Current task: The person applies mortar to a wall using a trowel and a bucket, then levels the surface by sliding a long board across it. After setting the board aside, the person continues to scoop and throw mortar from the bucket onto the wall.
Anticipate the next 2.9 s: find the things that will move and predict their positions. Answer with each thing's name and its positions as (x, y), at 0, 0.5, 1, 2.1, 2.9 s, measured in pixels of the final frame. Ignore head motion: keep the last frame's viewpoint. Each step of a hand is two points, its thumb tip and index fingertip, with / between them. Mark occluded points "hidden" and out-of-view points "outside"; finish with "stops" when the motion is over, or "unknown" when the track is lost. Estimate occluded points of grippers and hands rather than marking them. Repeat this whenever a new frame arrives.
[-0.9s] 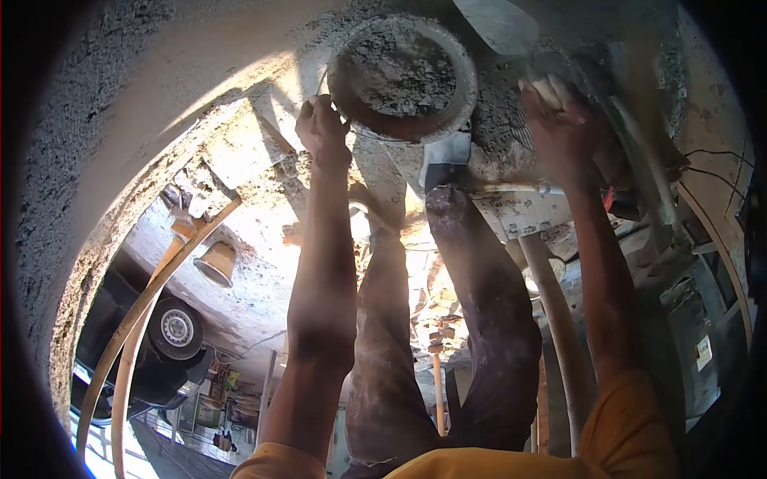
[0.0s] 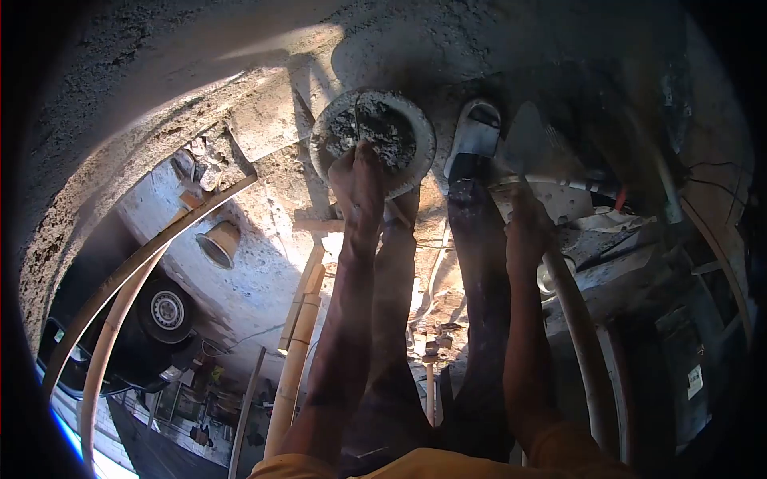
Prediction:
round mortar bucket with wire handle: (373, 143) (365, 138) (363, 133) (384, 152) (388, 156)
metal masonry trowel: (526, 146) (505, 83) hidden (437, 166) hidden
left hand: (363, 142)/(374, 169) (334, 161)/(351, 176) (338, 166)/(350, 193) (362, 180)/(375, 194) (336, 177)/(345, 184)
right hand: (514, 199)/(519, 195) (528, 110)/(540, 103) (487, 10)/(500, 1) (468, 183)/(465, 160) (523, 11)/(528, 4)

